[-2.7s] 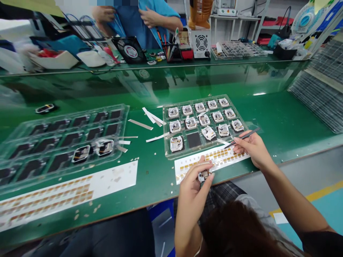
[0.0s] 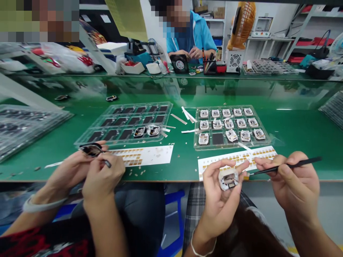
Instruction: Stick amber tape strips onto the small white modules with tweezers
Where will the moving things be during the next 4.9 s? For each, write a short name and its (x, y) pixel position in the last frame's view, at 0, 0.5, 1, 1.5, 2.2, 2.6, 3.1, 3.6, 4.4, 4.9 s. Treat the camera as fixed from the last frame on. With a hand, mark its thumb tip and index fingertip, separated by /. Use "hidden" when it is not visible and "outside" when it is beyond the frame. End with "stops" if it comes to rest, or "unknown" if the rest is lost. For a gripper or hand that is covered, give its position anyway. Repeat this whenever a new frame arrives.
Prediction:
black tweezers: (286, 166) (281, 162) (280, 174) (280, 176) (275, 171) (286, 192) (285, 185) (283, 190) (282, 200) (280, 200)
small white module: (228, 179) (224, 168) (228, 171) (228, 173) (228, 173) (227, 174) (229, 175) (227, 176) (225, 177) (224, 177)
amber tape strip: (246, 178) (246, 171) (230, 179) (230, 182) (228, 180) (230, 177) (230, 178) (228, 179) stops
left hand: (239, 185)/(225, 164) (227, 174)/(221, 153) (222, 176)/(217, 152) (234, 190)/(226, 160) (230, 187)/(228, 167) (227, 185)/(227, 167) (229, 188)/(227, 167) (227, 187)/(226, 167) (229, 188)/(224, 170) (229, 188)/(224, 171)
right hand: (279, 165)/(287, 164) (275, 160)/(282, 159) (269, 176)/(281, 174) (266, 179)/(279, 177) (260, 176)/(273, 171) (263, 195)/(270, 193) (269, 192)/(274, 192) (265, 193)/(266, 197) (255, 204)/(253, 208) (253, 203)/(251, 209)

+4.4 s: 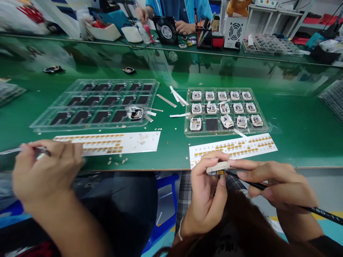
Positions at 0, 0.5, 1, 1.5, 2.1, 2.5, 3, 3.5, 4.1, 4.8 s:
black tweezers: (281, 196) (279, 196) (278, 203) (278, 204) (274, 209) (275, 201) (278, 199) (250, 209) (229, 200) (241, 214)
small white module: (218, 169) (217, 170) (216, 171) (216, 172) (211, 172) (214, 172) (214, 172) (216, 181) (219, 175) (218, 182)
left hand: (222, 180)/(217, 162) (222, 180)/(217, 164) (223, 182)/(216, 167) (218, 181)/(215, 169) (214, 173)/(211, 171) (218, 182)/(212, 171) (220, 181)/(212, 170) (222, 188)/(213, 177) (233, 194)/(217, 174) (228, 200)/(216, 180)
right hand: (251, 198)/(249, 202) (248, 197)/(246, 204) (256, 200)/(251, 210) (255, 200)/(243, 199) (249, 201)/(246, 212) (248, 196)/(248, 210) (248, 190)/(244, 198) (249, 189)/(230, 184) (234, 182)/(220, 180) (235, 189)/(224, 187)

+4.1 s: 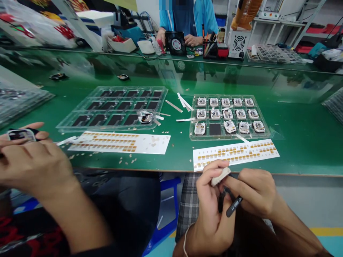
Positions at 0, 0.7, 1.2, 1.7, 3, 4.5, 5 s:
black tweezers: (230, 201) (241, 216) (232, 184) (220, 122) (215, 136) hidden (248, 164)
small white module: (221, 176) (220, 182) (219, 168) (216, 128) (219, 129) stops
small white module: (200, 128) (200, 128) (200, 128) (200, 128) (200, 154) (215, 184) (212, 183)
left hand: (234, 196)/(219, 176) (229, 201)/(218, 180) (225, 184)/(211, 154) unknown
right hand: (235, 184)/(222, 182) (236, 191)/(226, 188) (234, 177)/(225, 167) (218, 138)/(214, 126) (198, 149)/(202, 147) unknown

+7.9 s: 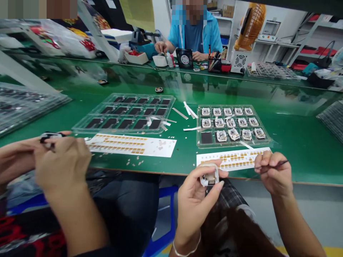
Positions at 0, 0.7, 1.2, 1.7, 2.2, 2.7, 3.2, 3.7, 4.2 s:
black tweezers: (273, 167) (265, 145) (264, 145) (264, 146) (264, 146) (265, 146) (268, 147) (269, 157) (267, 159)
small white module: (210, 176) (225, 162) (225, 162) (225, 162) (225, 162) (224, 163) (224, 162) (223, 162) (213, 160)
left hand: (220, 184)/(215, 171) (234, 167)/(229, 155) (234, 166)/(229, 155) (233, 166)/(228, 155) (233, 167)/(228, 156) (233, 167)/(227, 156) (232, 166)/(228, 155) (235, 175)/(237, 175) (226, 168)/(229, 167)
right hand: (268, 170)/(271, 166) (258, 143)/(268, 143) (257, 144)/(267, 143) (255, 145)/(267, 142) (256, 146)/(267, 143) (259, 145)/(269, 143) (262, 147)/(271, 145) (261, 159)/(269, 152) (259, 161)/(269, 153)

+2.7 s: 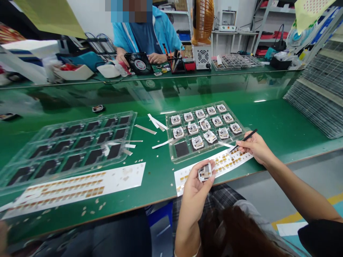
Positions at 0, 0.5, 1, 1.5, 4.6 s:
black tweezers: (243, 141) (245, 141) (244, 156) (244, 157) hidden
small white module: (205, 172) (204, 171) (202, 173) (189, 175) hidden
left hand: (213, 175)/(207, 162) (213, 174)/(208, 162) (217, 183)/(220, 181) (205, 179)/(209, 177) unknown
right hand: (236, 142)/(246, 136) (238, 144)/(248, 137) (235, 162)/(245, 149) (235, 163)/(245, 149) unknown

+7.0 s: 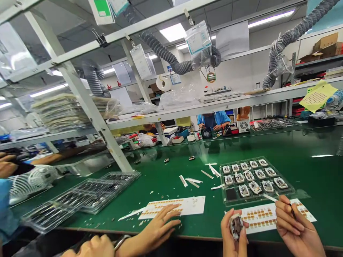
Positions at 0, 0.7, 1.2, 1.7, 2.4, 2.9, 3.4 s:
black tweezers: (293, 212) (286, 221) (283, 222) (280, 224) stops
right hand: (289, 206)/(288, 204) (284, 212)/(283, 209) (280, 216)/(279, 213) (277, 217)/(276, 213) (277, 216)/(276, 213) (279, 218)/(277, 214) (279, 217)/(278, 215)

